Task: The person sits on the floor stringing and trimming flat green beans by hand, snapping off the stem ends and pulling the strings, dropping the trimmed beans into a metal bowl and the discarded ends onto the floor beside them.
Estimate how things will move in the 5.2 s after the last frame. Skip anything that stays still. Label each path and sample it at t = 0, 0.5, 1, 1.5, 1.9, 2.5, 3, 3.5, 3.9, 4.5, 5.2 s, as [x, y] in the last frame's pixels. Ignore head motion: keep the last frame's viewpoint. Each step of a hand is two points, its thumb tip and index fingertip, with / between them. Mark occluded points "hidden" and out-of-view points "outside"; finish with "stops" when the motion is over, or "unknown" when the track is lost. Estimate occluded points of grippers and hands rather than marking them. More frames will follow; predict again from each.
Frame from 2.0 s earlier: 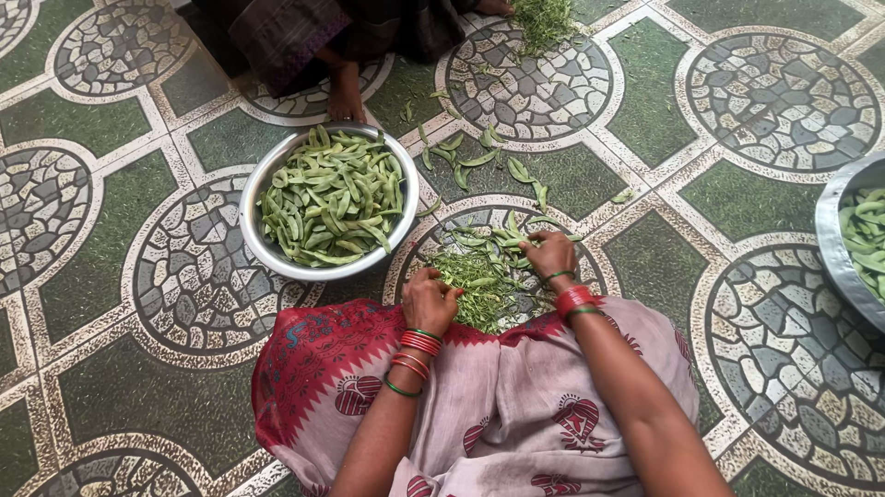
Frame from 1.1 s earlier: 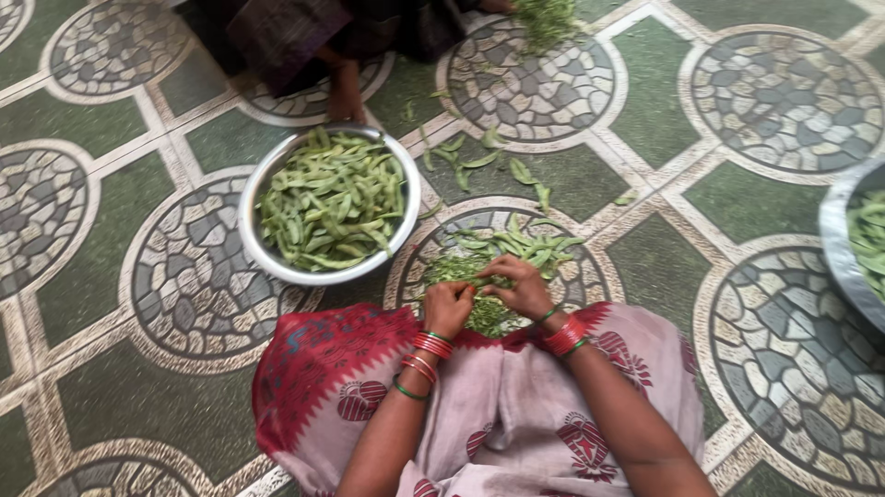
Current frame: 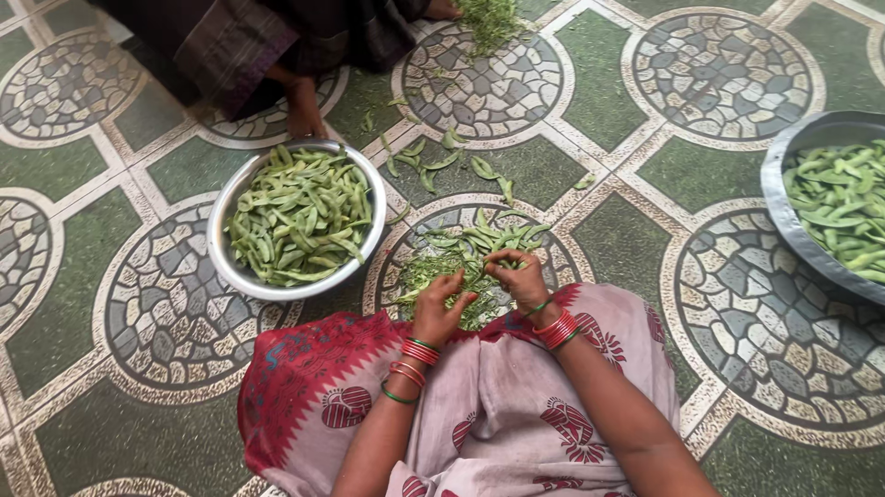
flat green bean: [474, 279] [420, 291] [534, 268] hidden hidden hidden hidden hidden hidden hidden hidden
flat green bean: hidden hidden hidden hidden [440, 211] [421, 300] [447, 315] [462, 300] [408, 318] [450, 308] [450, 305]
left hand: [472, 295]/[463, 273] [442, 308]/[449, 300] [423, 305]/[423, 302] [409, 281]/[404, 267] [419, 256]/[413, 246] [419, 303]/[421, 303] [409, 318]/[413, 324] [444, 320]/[439, 305] [450, 324]/[442, 307] [423, 319]/[424, 319] [443, 321]/[442, 317]
right hand: [484, 265]/[484, 259] [458, 291]/[448, 294] [526, 225]/[526, 224] [446, 214]/[455, 203] [440, 213]/[441, 204] [439, 301]/[421, 298] [459, 301]/[457, 296] [480, 283]/[478, 274] [451, 305]/[450, 297] [465, 289]/[462, 279] [451, 297]/[451, 286]

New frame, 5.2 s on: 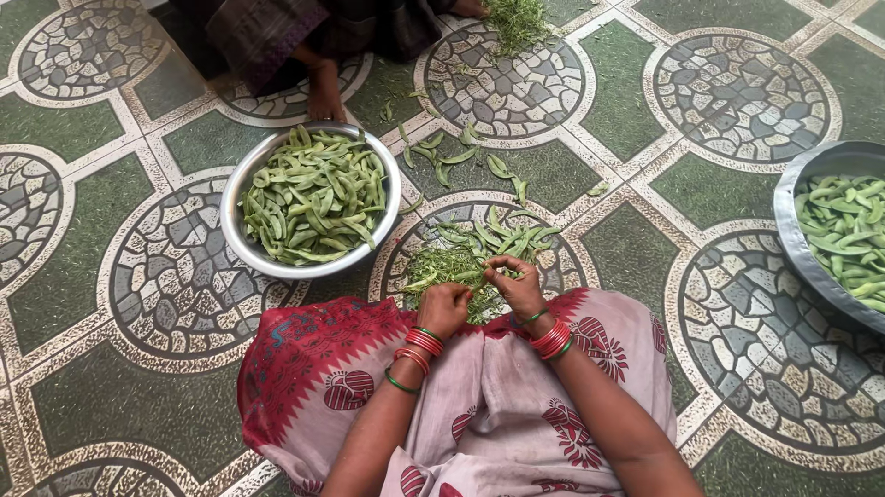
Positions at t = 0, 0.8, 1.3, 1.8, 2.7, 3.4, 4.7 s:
flat green bean: [478, 277] [463, 279] [583, 226] hidden hidden hidden hidden
flat green bean: hidden hidden hidden [486, 196] [487, 160] [442, 242] [479, 216]
handful of green beans: hidden hidden [580, 247] [553, 223] [511, 185] hidden [510, 236]
left hand: [470, 293]/[468, 290] [466, 286]/[466, 284] [415, 272]/[420, 268] [441, 254]/[438, 255] [450, 223]/[444, 212] [437, 252]/[437, 253] [405, 245]/[400, 252]
right hand: [482, 268]/[482, 259] [476, 279]/[475, 278] [597, 202]/[587, 207] [486, 184]/[492, 180] [493, 156]/[494, 153] [452, 252]/[443, 236] [504, 203]/[503, 202]

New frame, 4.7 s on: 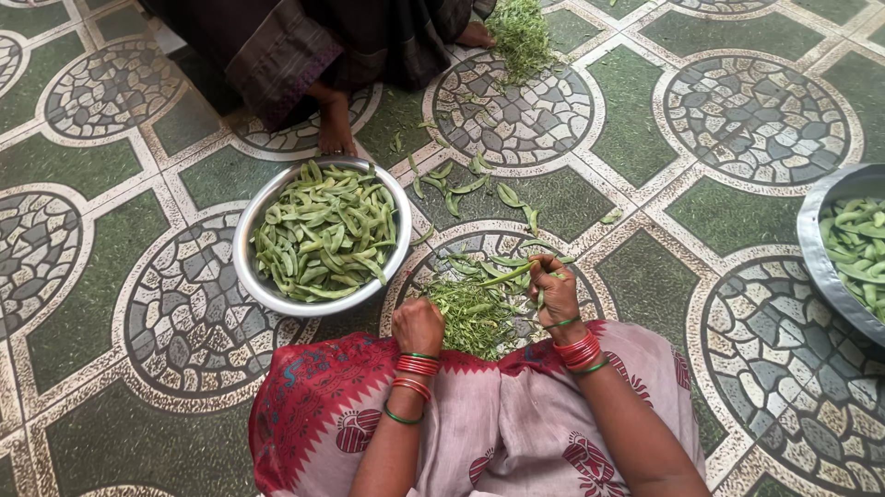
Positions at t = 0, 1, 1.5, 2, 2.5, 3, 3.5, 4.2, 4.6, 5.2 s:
flat green bean: [507, 275] [496, 293] [468, 298] [470, 306] [576, 256] hidden hidden hidden hidden hidden
flat green bean: hidden hidden hidden hidden hidden [497, 266] [481, 270] [473, 306] [469, 312] [500, 289]
handful of green beans: [541, 295] hidden hidden hidden [590, 268] hidden hidden hidden hidden [523, 305]
left hand: [430, 303]/[425, 310] [461, 306]/[459, 282] [461, 315]/[464, 313] [469, 306]/[466, 304] [419, 301]/[421, 297] [455, 313]/[448, 299] [458, 303]/[442, 283] [457, 309]/[459, 311] [464, 312]/[465, 315] [452, 318]/[447, 291]
right hand: [533, 261]/[532, 259] [520, 270]/[521, 268] [480, 311]/[472, 303] [476, 305]/[475, 300] [602, 226]/[591, 231] [498, 274]/[501, 266] [492, 278]/[493, 270] [488, 309]/[488, 304] [472, 314]/[468, 308] [515, 267]/[510, 265]

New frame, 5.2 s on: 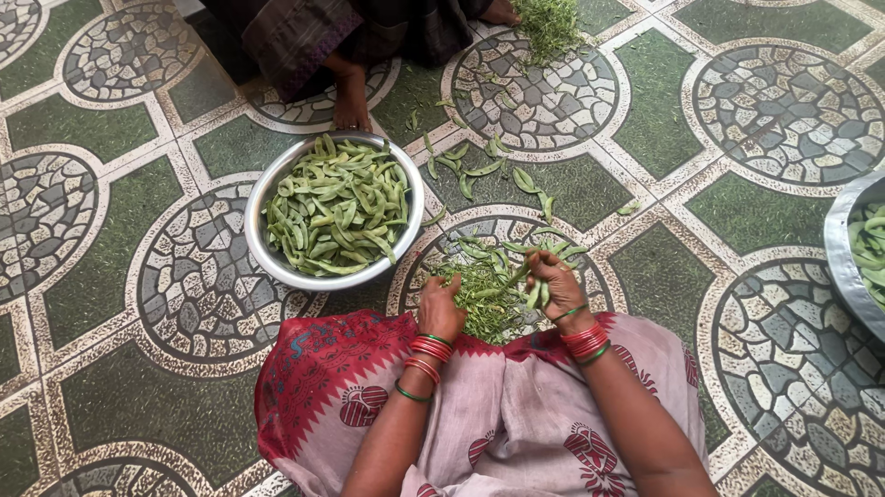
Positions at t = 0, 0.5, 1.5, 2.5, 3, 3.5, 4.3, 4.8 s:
flat green bean: [516, 275] [491, 283] [588, 245] hidden hidden hidden hidden hidden
flat green bean: hidden hidden hidden [524, 268] [494, 298] [480, 287] [506, 284] [477, 286]
handful of green beans: [538, 293] [557, 282] [595, 260] [551, 274] [529, 280] [529, 285] [530, 292] [548, 281]
left hand: [464, 301]/[461, 274] [478, 296]/[476, 298] [421, 278]/[420, 276] [464, 301]/[453, 286] [478, 303]/[483, 301] [473, 290]/[477, 287] [491, 289]/[491, 277] [471, 293]/[468, 296]
right hand: [532, 253]/[528, 251] [499, 270]/[506, 247] [600, 218]/[596, 220] [526, 269]/[540, 262] [507, 297]/[511, 292] [486, 288]/[485, 284] [520, 253]/[513, 259] [482, 287]/[478, 282]

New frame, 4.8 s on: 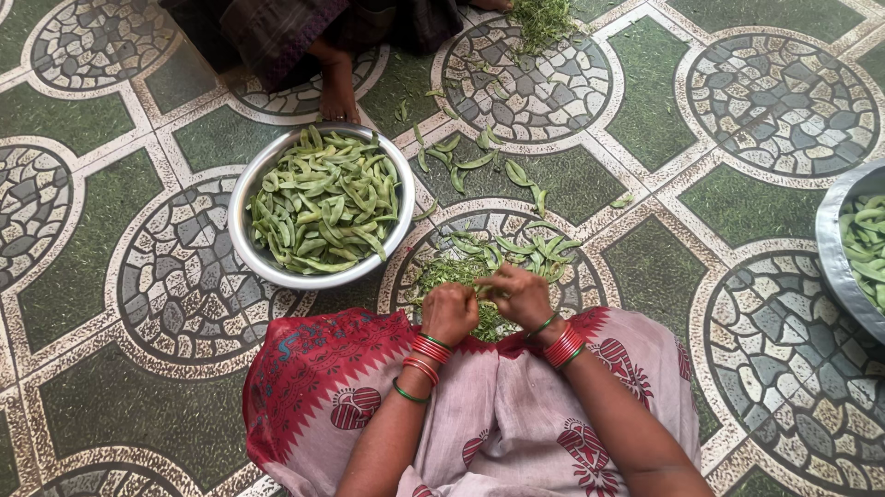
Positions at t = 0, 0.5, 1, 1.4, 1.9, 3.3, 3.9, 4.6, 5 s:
flat green bean: [478, 289] [478, 293] [572, 245] hidden hidden hidden hidden hidden hidden
flat green bean: hidden hidden hidden [543, 255] [525, 256] [471, 288] [509, 274] [490, 274] [475, 289]
handful of green beans: [552, 283] [571, 272] [590, 260] hidden hidden hidden [533, 289] [517, 301] [539, 291]
left hand: [472, 296]/[469, 299] [471, 289]/[478, 297] [433, 295]/[435, 293] [459, 300]/[447, 304] [462, 304]/[453, 305] [467, 297]/[468, 294] [445, 302]/[450, 295] [471, 290]/[471, 287] [470, 296]/[469, 292]
right hand: [484, 290]/[479, 285] [483, 290]/[483, 285] [603, 219]/[593, 226] [530, 265]/[547, 263] [522, 260]/[537, 263] [480, 292]/[469, 287] [525, 247]/[518, 249] [496, 264]/[495, 256] [483, 290]/[475, 287]

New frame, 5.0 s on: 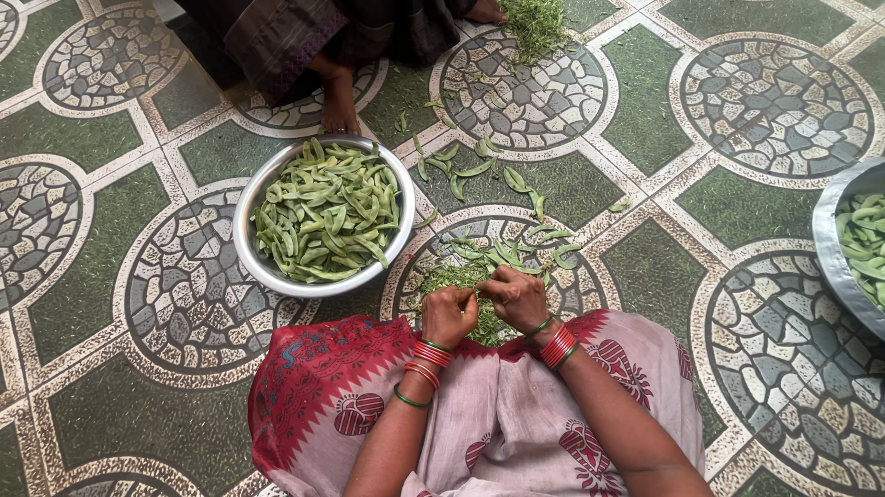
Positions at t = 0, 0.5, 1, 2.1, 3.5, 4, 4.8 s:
flat green bean: [478, 290] [478, 291] [575, 247] hidden hidden hidden hidden
flat green bean: hidden hidden hidden [480, 290] [498, 283] [472, 291] [543, 248]
handful of green beans: [541, 291] [568, 278] [597, 264] hidden [536, 268] [541, 268] [550, 267]
left hand: [474, 297]/[472, 293] [469, 292]/[476, 293] [434, 297]/[433, 292] [469, 295]/[467, 291] [492, 299]/[489, 285] [465, 298]/[464, 300] [430, 295]/[428, 290]
right hand: [486, 291]/[478, 287] [482, 292]/[482, 287] [617, 222]/[600, 235] [485, 292]/[489, 288] [508, 270]/[507, 265] [482, 296]/[473, 292] [564, 221]/[549, 231]

